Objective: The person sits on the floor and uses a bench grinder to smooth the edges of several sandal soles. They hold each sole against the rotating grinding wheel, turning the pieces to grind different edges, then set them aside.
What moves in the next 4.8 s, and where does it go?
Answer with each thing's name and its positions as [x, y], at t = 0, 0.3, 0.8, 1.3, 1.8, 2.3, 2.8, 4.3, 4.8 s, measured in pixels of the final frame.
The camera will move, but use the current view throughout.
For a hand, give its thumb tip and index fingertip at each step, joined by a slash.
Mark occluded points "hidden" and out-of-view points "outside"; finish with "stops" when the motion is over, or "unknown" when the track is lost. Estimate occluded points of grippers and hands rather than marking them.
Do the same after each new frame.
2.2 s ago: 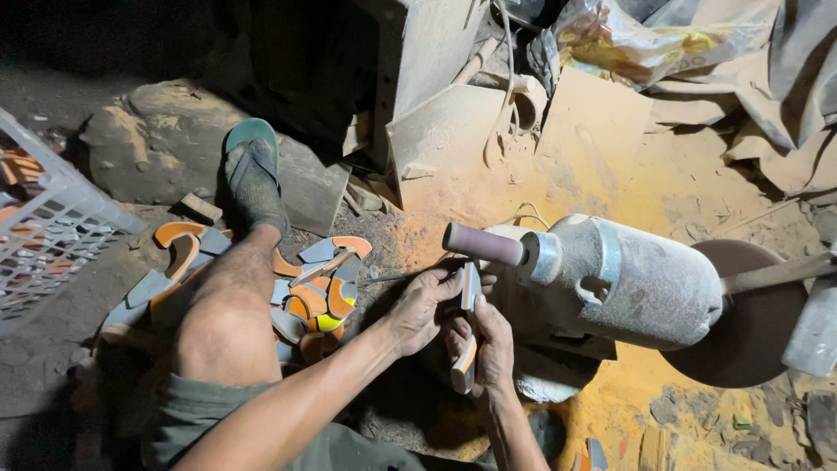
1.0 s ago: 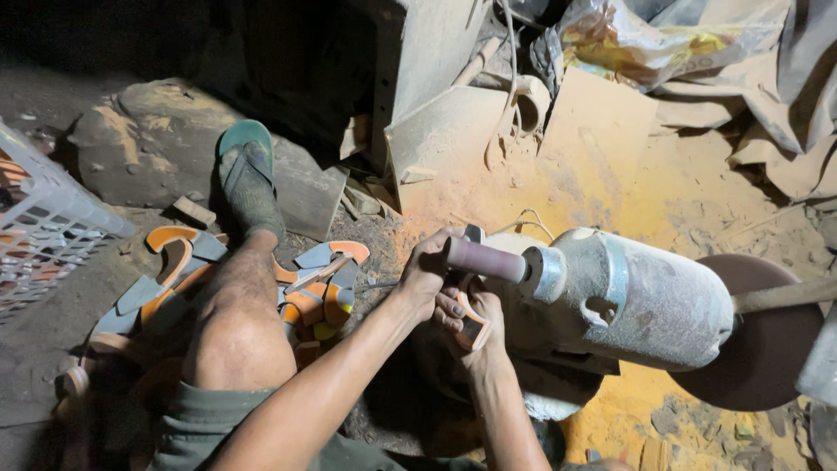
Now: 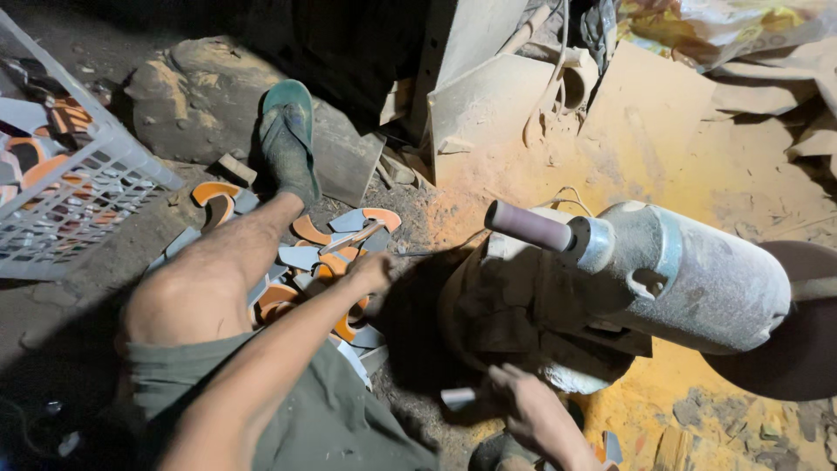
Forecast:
curved orange and grey sole piece: hidden [367, 256] [425, 268] [493, 290] [499, 279] [498, 277] [506, 252] [500, 286] [507, 284]
left hand: [384, 280]/[393, 268] [373, 283]/[382, 274] [446, 258]/[442, 251] [496, 263]/[507, 276] [505, 249]/[515, 261] [497, 248]/[510, 239] [500, 203]/[509, 207] [499, 257]/[508, 264] [509, 261]/[517, 256]
right hand: [511, 414]/[491, 363] [559, 443]/[546, 403] [480, 379]/[498, 327] [472, 327]/[481, 293] [474, 313]/[477, 289] [470, 305]/[475, 288] [486, 274]/[489, 287] [467, 312]/[475, 307] [451, 299]/[455, 282]

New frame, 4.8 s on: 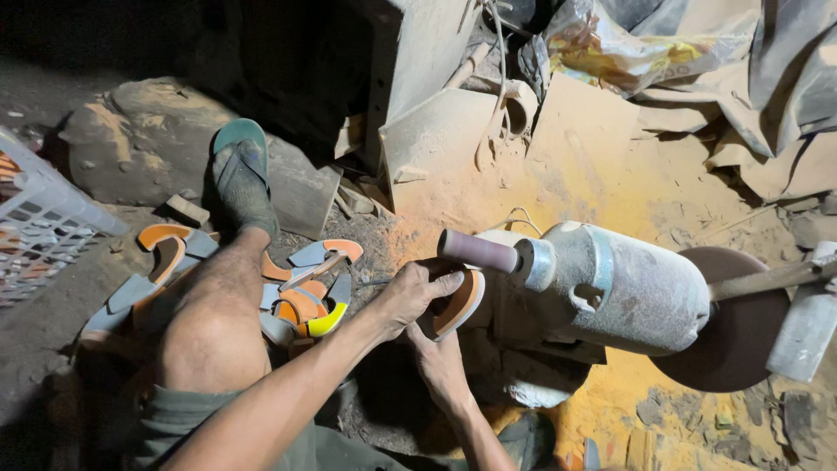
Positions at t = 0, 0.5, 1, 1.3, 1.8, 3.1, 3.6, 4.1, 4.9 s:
curved orange and grey sole piece: [463, 301] [449, 286] [456, 232] [458, 230] [453, 293] [444, 291] [453, 257] [452, 272] [455, 299]
left hand: [462, 278]/[470, 273] [443, 247]/[452, 246] [442, 206]/[443, 213] [444, 208]/[447, 212] [441, 260]/[451, 253] [439, 253]/[453, 248] [442, 214]/[443, 224] [445, 233]/[453, 238] [447, 270]/[466, 270]
right hand: [411, 320]/[415, 303] [416, 314]/[408, 314] [434, 284]/[428, 293] [438, 282]/[433, 285] [416, 324]/[411, 335] [409, 308]/[405, 307] [427, 276]/[418, 282] [424, 295]/[418, 297] [450, 342]/[453, 320]

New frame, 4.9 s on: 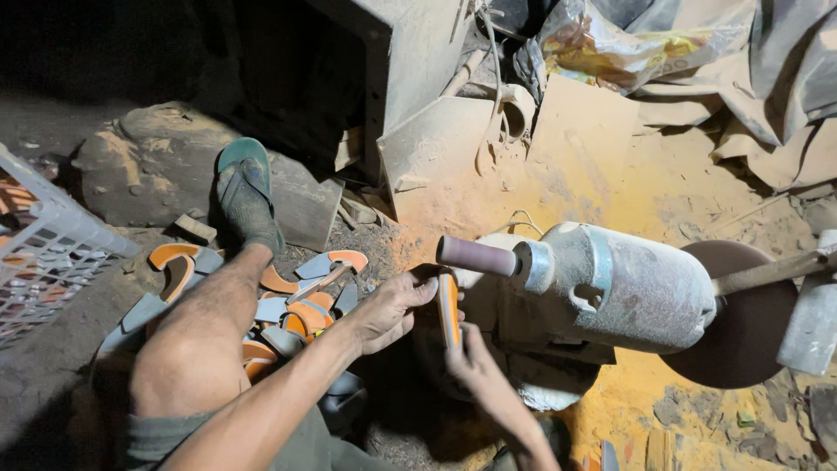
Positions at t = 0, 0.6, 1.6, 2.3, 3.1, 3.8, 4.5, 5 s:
curved orange and grey sole piece: [449, 309] [456, 308] [458, 311] [464, 267] [464, 320] [457, 320] [454, 284] [457, 278]
left hand: [437, 281]/[457, 280] [438, 284]/[461, 283] [441, 264]/[458, 266] [447, 216]/[456, 211] [448, 278]/[468, 283] [444, 280]/[466, 282] [445, 222]/[446, 234] [446, 221]/[452, 229]
right hand: [446, 352]/[449, 330] [479, 326]/[477, 344] [472, 308]/[462, 338] [473, 286]/[461, 287] [482, 326]/[469, 338] [470, 330]/[451, 346] [458, 294]/[450, 301] [466, 292]/[454, 297]

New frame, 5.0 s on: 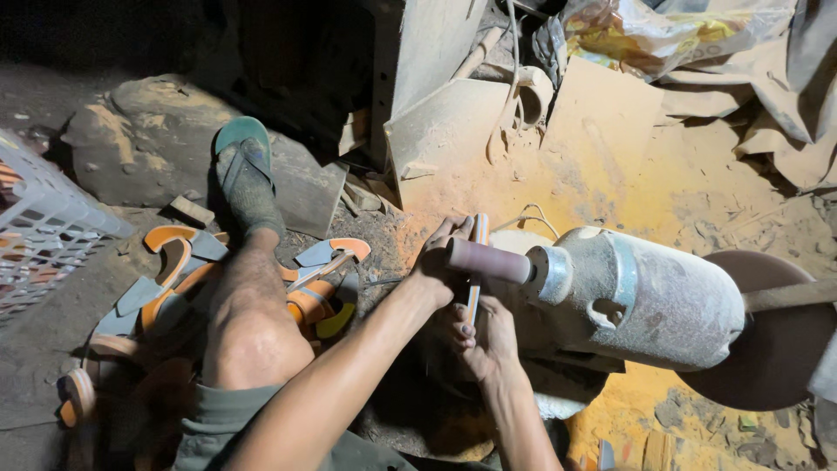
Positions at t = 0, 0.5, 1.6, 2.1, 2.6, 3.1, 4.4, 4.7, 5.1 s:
curved orange and grey sole piece: [475, 279] [474, 329] [463, 331] [457, 324] [458, 325] [461, 332] [487, 242] stops
left hand: [466, 218]/[472, 226] [464, 283]/[485, 287] [457, 279]/[460, 303] [442, 288]/[450, 295] [448, 279]/[454, 288] [454, 285]/[473, 305] [465, 255]/[474, 248] [475, 250]/[485, 240] [469, 254]/[479, 248]
right hand: [483, 293]/[470, 298] [489, 332]/[469, 350] [482, 296]/[455, 309] [471, 293]/[455, 302] [473, 293]/[457, 303] [479, 315]/[453, 326] [457, 291]/[455, 305] [460, 280]/[459, 307] [462, 285]/[461, 301]

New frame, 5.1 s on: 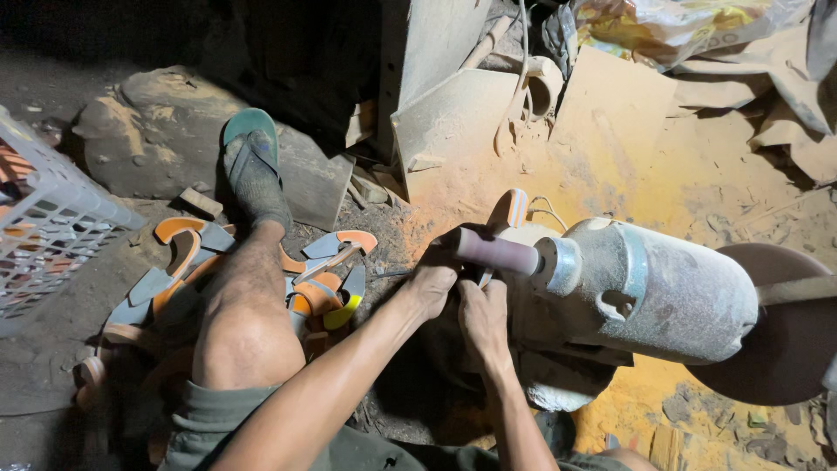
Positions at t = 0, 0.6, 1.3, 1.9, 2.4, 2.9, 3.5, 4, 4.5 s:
curved orange and grey sole piece: [498, 233] [476, 279] [482, 285] [481, 277] [481, 278] [484, 280] [487, 264] [482, 276] [469, 314]
left hand: [475, 247]/[484, 241] [463, 263]/[478, 255] [467, 275]/[480, 272] [461, 263]/[475, 257] [460, 273]/[470, 260] [459, 275]/[469, 279] [474, 243]/[486, 244] [460, 274]/[473, 268] [451, 299]/[448, 305]
right hand: [467, 279]/[467, 295] [454, 311]/[454, 324] [470, 312]/[490, 318] [479, 300]/[482, 297] [481, 307]/[482, 301] [487, 307]/[482, 304] [479, 287]/[473, 294] [487, 307]/[479, 298] [489, 342]/[478, 334]

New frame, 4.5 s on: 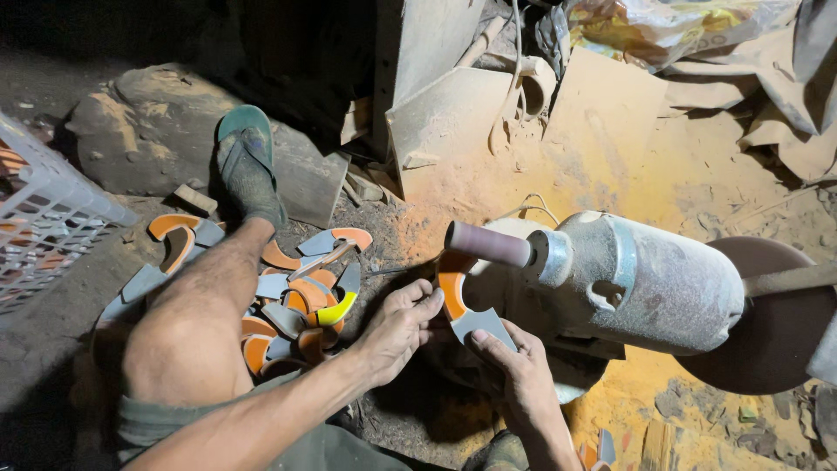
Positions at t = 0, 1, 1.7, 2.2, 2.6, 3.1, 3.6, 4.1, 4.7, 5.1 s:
curved orange and grey sole piece: [460, 306] [481, 253] [464, 303] [487, 262] [464, 295] [461, 286] [474, 265] [466, 292] [468, 259] [463, 269]
left hand: [442, 292]/[440, 298] [464, 236]/[473, 234] [442, 286]/[444, 291] [459, 258]/[468, 251] [446, 281]/[455, 292] [455, 205]/[468, 210] [474, 192]/[489, 193] [464, 227]/[480, 234] [452, 190]/[467, 188] [457, 198]/[470, 202]
right hand: [480, 334]/[469, 326] [475, 278]/[468, 277] [477, 327]/[469, 321] [479, 288]/[486, 298] [466, 325]/[478, 330] [477, 284]/[470, 301] [485, 274]/[468, 279] [476, 299]/[456, 298] [485, 269]/[469, 267] [476, 278]/[461, 285]

